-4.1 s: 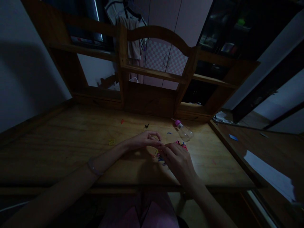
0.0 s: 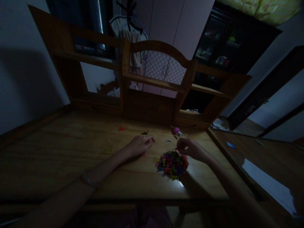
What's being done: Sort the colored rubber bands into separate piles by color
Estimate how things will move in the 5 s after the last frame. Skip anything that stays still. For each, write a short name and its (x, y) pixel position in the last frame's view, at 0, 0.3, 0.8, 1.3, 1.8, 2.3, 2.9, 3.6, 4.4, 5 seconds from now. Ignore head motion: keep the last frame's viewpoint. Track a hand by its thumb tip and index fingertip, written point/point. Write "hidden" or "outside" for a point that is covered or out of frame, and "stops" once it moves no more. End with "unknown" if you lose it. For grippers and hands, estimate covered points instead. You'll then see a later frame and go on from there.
pink rubber band: (177, 150) (166, 152) (163, 151) (164, 151) (168, 154) (163, 150) (159, 140) (141, 153) stops
red rubber band: hidden hidden hidden (161, 150) (159, 144) (161, 149) (152, 138) (144, 132) hidden hidden
yellow rubber band: hidden hidden hidden hidden hidden hidden hidden hidden (157, 160) (159, 152)
left hand: (154, 142)/(155, 144) (164, 152)/(165, 149) (163, 153)/(163, 150) (162, 151)/(161, 148) (160, 148)/(161, 143) (161, 152)/(163, 148) (154, 137)/(151, 136) (145, 127)/(145, 128) (125, 126)/(124, 127) (151, 135)/(151, 136)
right hand: (180, 150)/(178, 149) (170, 153)/(169, 151) (167, 153)/(165, 152) (169, 152)/(168, 152) (169, 158)/(167, 153) (164, 152)/(163, 149) (158, 141)/(159, 141) (153, 144)/(151, 145) (174, 137)/(172, 136) (160, 157)/(157, 158)

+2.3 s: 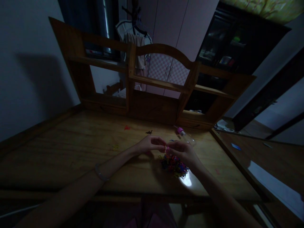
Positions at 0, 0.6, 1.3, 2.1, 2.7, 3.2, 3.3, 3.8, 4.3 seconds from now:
pink rubber band: (167, 148) (163, 139) (146, 150) (146, 150) (146, 150) hidden hidden hidden hidden
red rubber band: (165, 147) (156, 137) (149, 131) hidden hidden hidden hidden hidden hidden
yellow rubber band: hidden hidden hidden (161, 157) (163, 150) (165, 144) (167, 141) (170, 139) (169, 140)
left hand: (165, 149)/(167, 146) (158, 136)/(156, 135) (150, 127)/(149, 127) (131, 125)/(130, 126) (155, 134)/(156, 135) (155, 163)/(158, 157) (154, 163)/(155, 159) (159, 158)/(159, 156) (160, 159)/(160, 158)
right hand: (169, 150)/(167, 147) (163, 139)/(163, 139) (158, 142)/(155, 143) (178, 136)/(176, 135) (164, 155)/(161, 156) (169, 145)/(165, 144) (170, 142)/(167, 141) (171, 139)/(170, 138) (171, 139)/(170, 138)

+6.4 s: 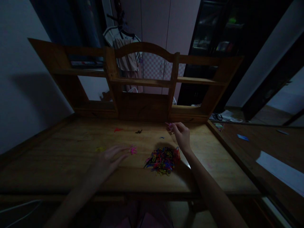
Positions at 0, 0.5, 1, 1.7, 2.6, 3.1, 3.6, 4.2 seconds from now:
black rubber band: (147, 165) hidden hidden (151, 161) (137, 134) stops
left hand: (125, 155)/(128, 152) (143, 164)/(144, 168) (148, 160)/(153, 160) (151, 161)/(151, 162) (137, 135)/(139, 134) (146, 137)/(147, 136) (158, 156)/(158, 158) (167, 159)/(166, 161)

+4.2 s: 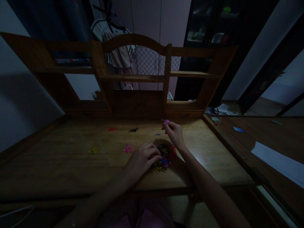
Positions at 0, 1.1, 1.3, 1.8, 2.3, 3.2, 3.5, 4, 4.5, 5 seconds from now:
black rubber band: hidden hidden hidden hidden (166, 146) (136, 129) (132, 128) stops
left hand: (161, 156)/(161, 158) (165, 151)/(168, 152) (167, 152)/(168, 152) (171, 155)/(172, 156) (164, 147)/(169, 146) (136, 130)/(137, 129) (148, 156)/(149, 159) (150, 158)/(150, 158) (148, 151)/(148, 153) (148, 146)/(149, 147)
right hand: (165, 123)/(163, 129) (166, 123)/(163, 129) (166, 123)/(163, 129) (166, 123)/(163, 129) (166, 123)/(163, 129) (166, 123)/(163, 129) (165, 124)/(162, 130) (164, 124)/(162, 130) (155, 132)/(154, 136) (152, 144)/(151, 143)

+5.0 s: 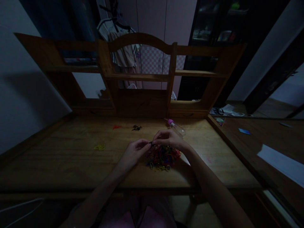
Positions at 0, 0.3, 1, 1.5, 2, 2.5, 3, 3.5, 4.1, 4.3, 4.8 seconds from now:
black rubber band: (152, 144) (150, 143) (150, 146) (141, 134) (138, 126) (135, 127) (135, 127) hidden hidden hidden hidden
pink rubber band: hidden hidden (154, 143) (158, 137) (159, 134) (156, 133) (156, 136) (135, 146) (131, 146) hidden hidden
left hand: (152, 145)/(152, 145) (150, 144)/(148, 143) (149, 147)/(151, 144) (142, 133)/(143, 131) (140, 125)/(140, 125) (157, 135)/(157, 133) (157, 137)/(156, 134) (137, 145)/(137, 146) (148, 156)/(150, 157) (148, 156)/(150, 156) (150, 156)/(153, 155)
right hand: (156, 143)/(154, 142) (156, 142)/(156, 142) (156, 144)/(153, 142) (157, 136)/(157, 135) (160, 132)/(159, 130) (158, 134)/(159, 132) (157, 136)/(157, 134) (153, 141)/(152, 141) (156, 135)/(154, 137) (156, 134)/(155, 137) (157, 133)/(155, 135)

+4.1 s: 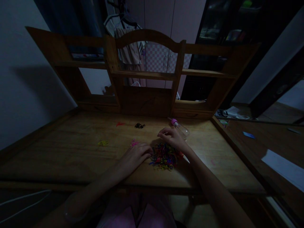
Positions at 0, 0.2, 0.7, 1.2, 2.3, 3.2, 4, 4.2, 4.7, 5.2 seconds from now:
yellow rubber band: hidden hidden hidden hidden hidden hidden hidden (167, 143) (162, 148) (160, 143)
left hand: (151, 154)/(153, 155) (152, 154)/(154, 154) (154, 155)/(156, 153) (152, 154)/(155, 153) (145, 160)/(146, 160) (144, 160)/(146, 159) (145, 162)/(147, 160) (145, 162)/(148, 161) (146, 160)/(148, 159) (156, 147)/(157, 148)
right hand: (160, 134)/(158, 136) (160, 133)/(158, 136) (161, 132)/(159, 134) (160, 134)/(158, 136) (153, 139)/(152, 139) (172, 145)/(167, 143) (171, 146)/(167, 143) (172, 143)/(168, 141) (168, 149)/(165, 147) (165, 143)/(163, 141)

